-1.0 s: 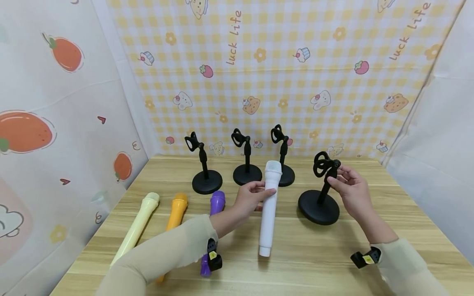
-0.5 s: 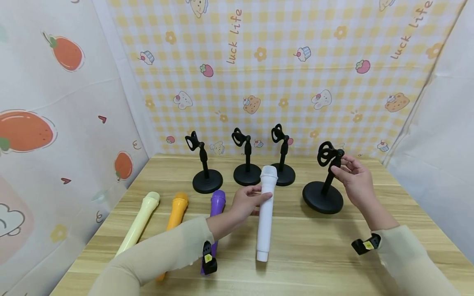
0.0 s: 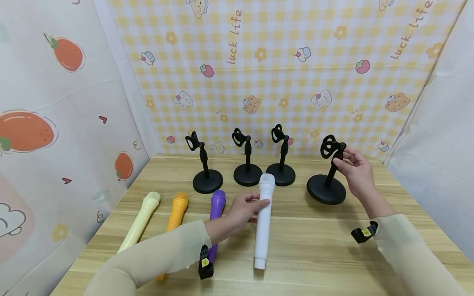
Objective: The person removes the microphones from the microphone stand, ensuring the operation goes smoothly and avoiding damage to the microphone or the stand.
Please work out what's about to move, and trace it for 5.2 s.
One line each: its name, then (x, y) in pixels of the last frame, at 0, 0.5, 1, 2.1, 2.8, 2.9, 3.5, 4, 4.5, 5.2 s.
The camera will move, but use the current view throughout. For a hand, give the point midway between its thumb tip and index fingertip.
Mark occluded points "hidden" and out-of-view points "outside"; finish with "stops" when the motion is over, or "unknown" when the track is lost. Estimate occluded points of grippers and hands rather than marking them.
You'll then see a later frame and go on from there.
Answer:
white microphone: (264, 221) (262, 227) (259, 230) (257, 233) stops
left hand: (265, 199) (264, 206) (261, 209) (258, 214) (258, 216) (258, 216) (257, 216) stops

